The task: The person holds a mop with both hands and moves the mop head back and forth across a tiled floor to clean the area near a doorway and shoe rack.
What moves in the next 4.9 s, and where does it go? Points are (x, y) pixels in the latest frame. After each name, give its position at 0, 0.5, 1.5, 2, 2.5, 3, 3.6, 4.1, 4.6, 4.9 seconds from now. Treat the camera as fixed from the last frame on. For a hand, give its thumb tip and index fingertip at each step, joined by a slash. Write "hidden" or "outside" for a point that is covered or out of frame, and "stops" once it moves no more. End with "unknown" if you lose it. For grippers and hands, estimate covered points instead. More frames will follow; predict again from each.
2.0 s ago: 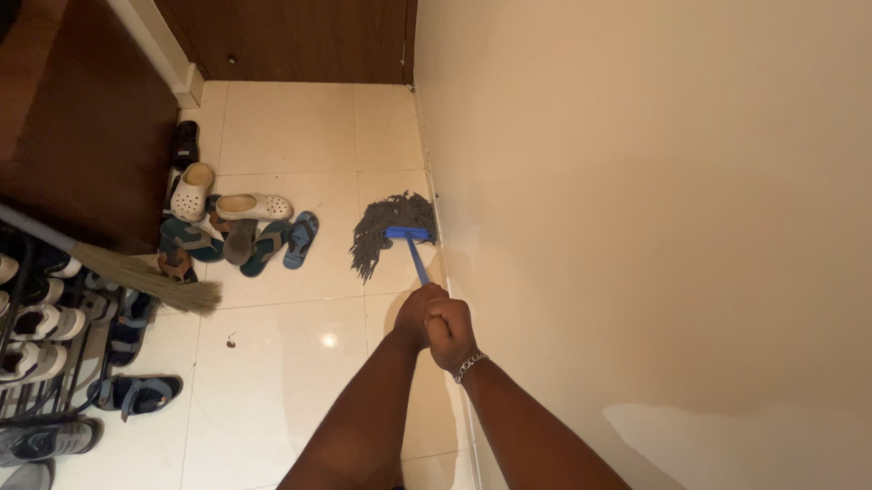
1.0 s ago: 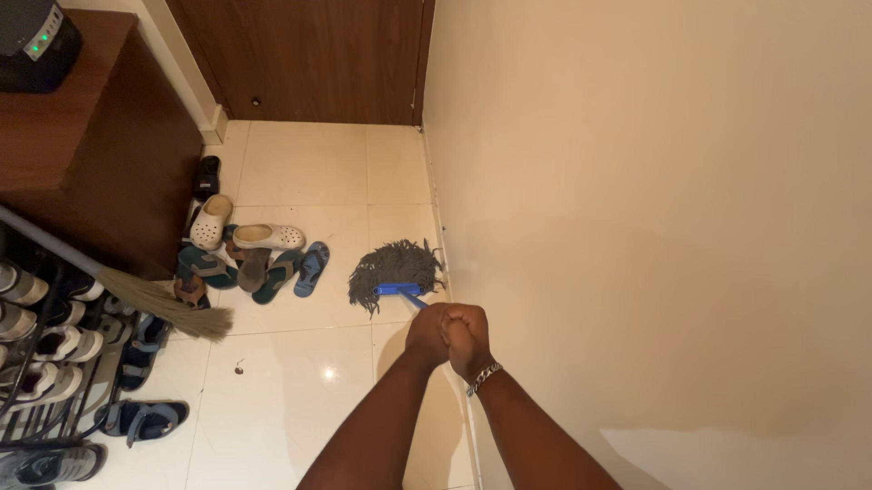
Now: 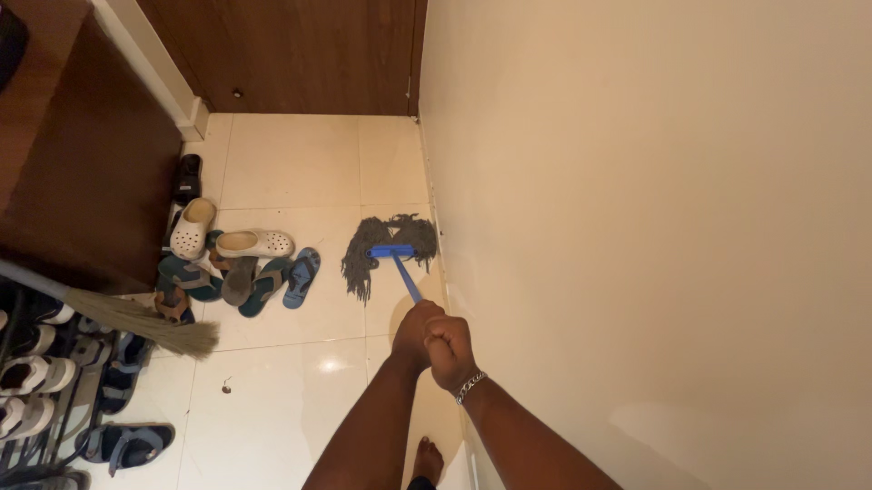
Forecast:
string mop with blue handle: (394, 252) (393, 249) (409, 307) (422, 312) (423, 274) (418, 240) (417, 238) (418, 228) (393, 224) (391, 219)
left hand: (444, 338)/(438, 337) (434, 324)/(431, 320) (474, 329)/(469, 325) (451, 343)/(446, 346) (437, 330)/(429, 333) (428, 329)/(418, 327) (434, 282)/(428, 278) (433, 271)/(426, 270) (443, 253)/(435, 250) (435, 245)/(427, 244)
right hand: (434, 340)/(439, 351) (419, 328)/(428, 342) (453, 322)/(460, 346) (430, 352)/(442, 371) (420, 344)/(430, 356) (411, 345)/(420, 351) (419, 281)/(420, 287) (415, 271)/(420, 279) (429, 232)/(434, 249) (420, 217)/(428, 236)

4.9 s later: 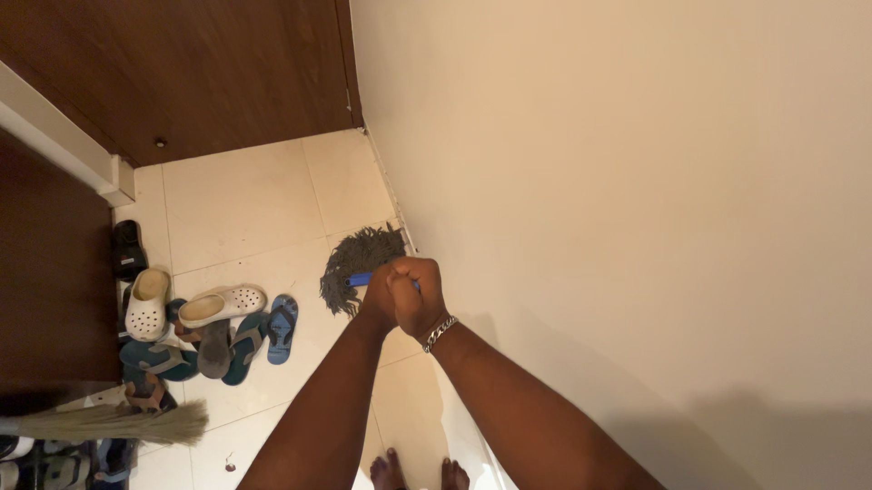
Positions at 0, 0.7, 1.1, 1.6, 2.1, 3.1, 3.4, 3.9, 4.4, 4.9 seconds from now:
string mop with blue handle: (361, 278) (363, 263) (365, 252) (362, 221) (363, 210) (372, 247) (372, 237) (352, 210) (336, 201) (326, 220)
left hand: (415, 288)/(406, 288) (417, 293)/(406, 290) (415, 293)/(403, 293) (399, 297)/(387, 297) (401, 257)/(395, 261) (427, 259)/(419, 264) (434, 279)/(421, 282) (401, 280)/(385, 284) (393, 252)/(384, 254) (409, 234)/(398, 238)
right hand: (394, 276)/(408, 294) (397, 273)/(402, 290) (388, 285)/(404, 297) (373, 301)/(385, 309) (379, 253)/(389, 260) (402, 253)/(418, 265) (406, 269)/(415, 280) (371, 283)/(387, 289) (359, 242)/(375, 248) (382, 214)/(393, 227)

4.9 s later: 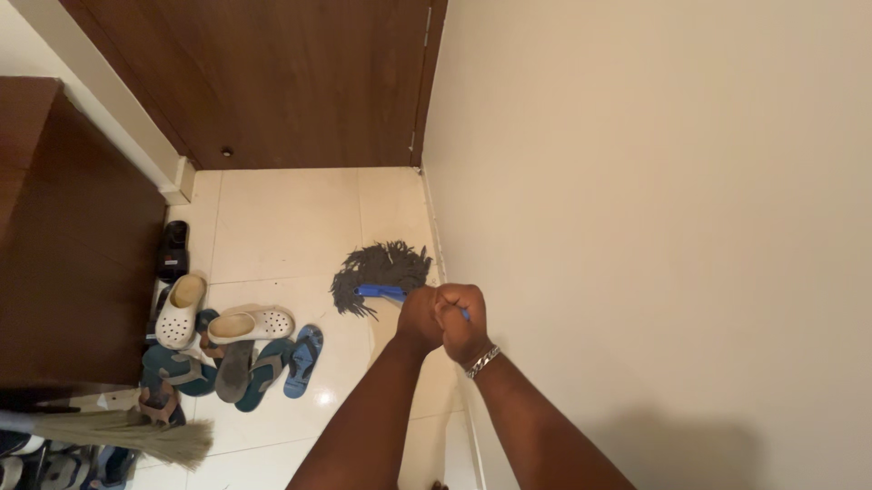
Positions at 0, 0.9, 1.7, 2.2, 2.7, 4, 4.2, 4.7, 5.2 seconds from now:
string mop with blue handle: (380, 290) (381, 256) (351, 287) (355, 255) (356, 256) (342, 254) (336, 231) (336, 218) (332, 178)
left hand: (460, 314)/(447, 313) (440, 302)/(427, 298) (431, 322)/(414, 323) (425, 320)/(409, 322) (409, 283)/(400, 285) (413, 326)/(393, 328) (408, 324)/(397, 329) (408, 301)/(392, 314) (403, 236)/(390, 249)
right hand: (442, 306)/(451, 322) (412, 297)/(422, 308) (397, 322)/(403, 336) (390, 321)/(403, 332) (377, 279)/(387, 290) (382, 342)/(393, 348) (387, 357)/(392, 360) (389, 332)/(395, 335) (374, 238)/(379, 248)

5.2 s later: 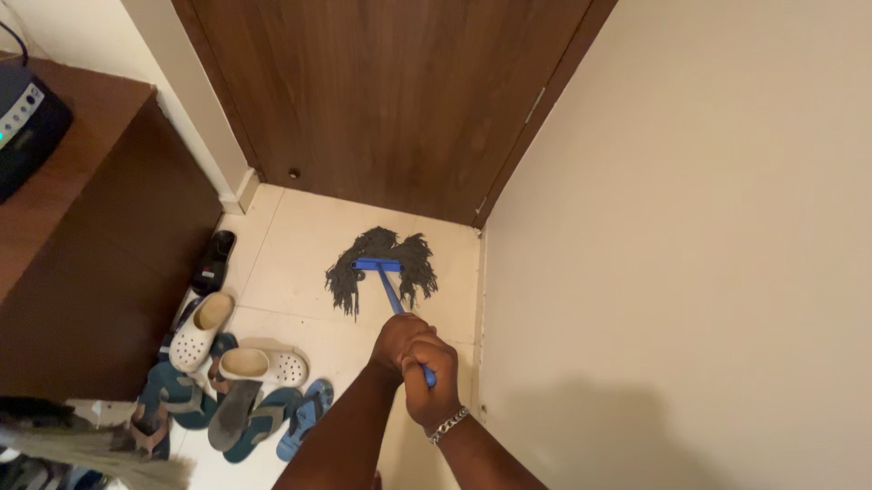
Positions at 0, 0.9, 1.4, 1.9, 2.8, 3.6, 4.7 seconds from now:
string mop with blue handle: (379, 265) (375, 253) (336, 304) (310, 330) (282, 259) (270, 295) (232, 258)
left hand: (438, 336)/(421, 348) (446, 295)/(437, 298) (430, 326)/(424, 326) (394, 362)/(382, 357) (369, 344)/(355, 341) (348, 345)/(341, 351) (302, 349)/(295, 352)
right hand: (410, 359)/(413, 372) (412, 289)/(431, 305) (411, 323)/(419, 339) (353, 381)/(382, 392) (327, 366)/(347, 381) (311, 358)/(332, 375) (236, 372)/(256, 390)

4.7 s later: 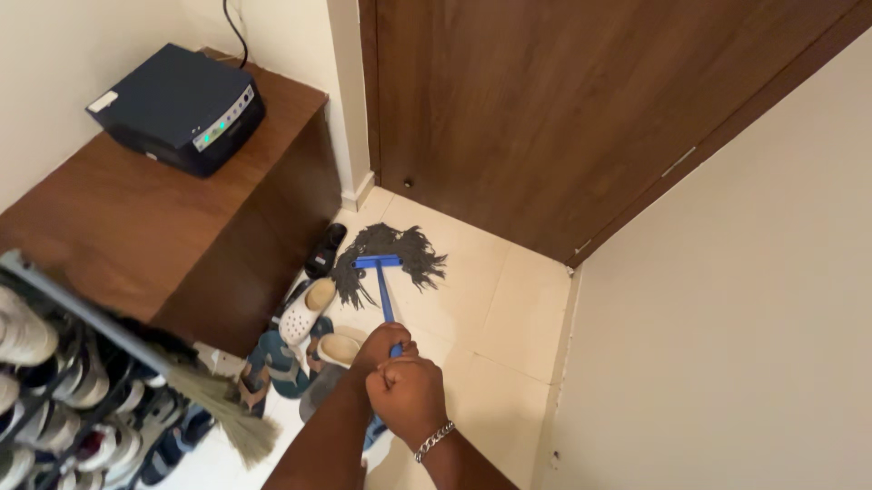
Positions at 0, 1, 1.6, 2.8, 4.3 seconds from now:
string mop with blue handle: (377, 261) (361, 205) (383, 235) (406, 273) (416, 244)
left hand: (409, 353)/(403, 355) (389, 277)/(381, 277) (415, 341)/(392, 338) (434, 369)/(431, 368) (448, 312)/(445, 315)
right hand: (379, 370)/(392, 390) (363, 266)/(358, 280) (373, 359)/(387, 370) (414, 365)/(423, 386) (421, 296)/(426, 313)

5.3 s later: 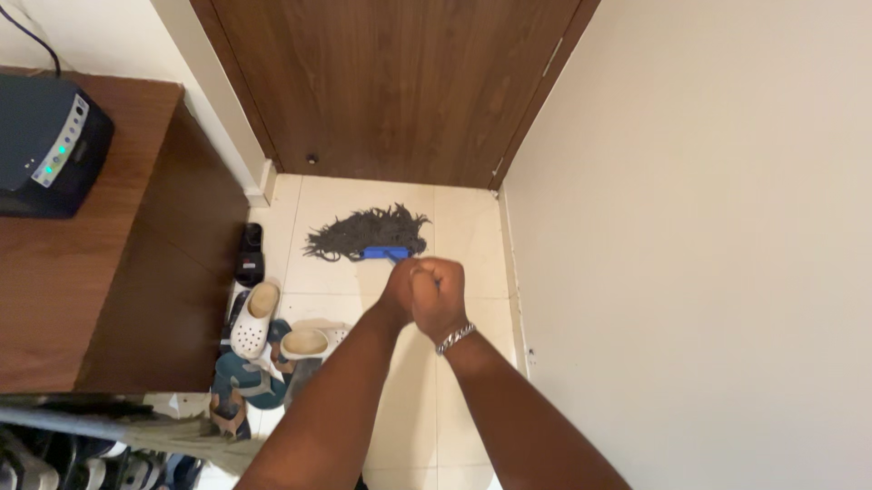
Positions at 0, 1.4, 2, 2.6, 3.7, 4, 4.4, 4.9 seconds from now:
string mop with blue handle: (386, 252) (379, 144) (387, 121) (387, 125) (394, 154) (385, 179) (399, 204) (435, 247)
left hand: (444, 288)/(435, 283) (424, 205)/(424, 210) (408, 159)/(409, 173) (432, 154)/(421, 169) (430, 215)/(428, 219) (429, 249)/(422, 249) (436, 262)/(432, 263) (480, 284)/(470, 279)
right hand: (419, 272)/(427, 295) (407, 178)/(412, 197) (390, 118)/(401, 138) (404, 116)/(419, 130) (407, 206)/(413, 211) (404, 239)/(413, 243) (409, 252)/(418, 259) (456, 263)/(466, 283)

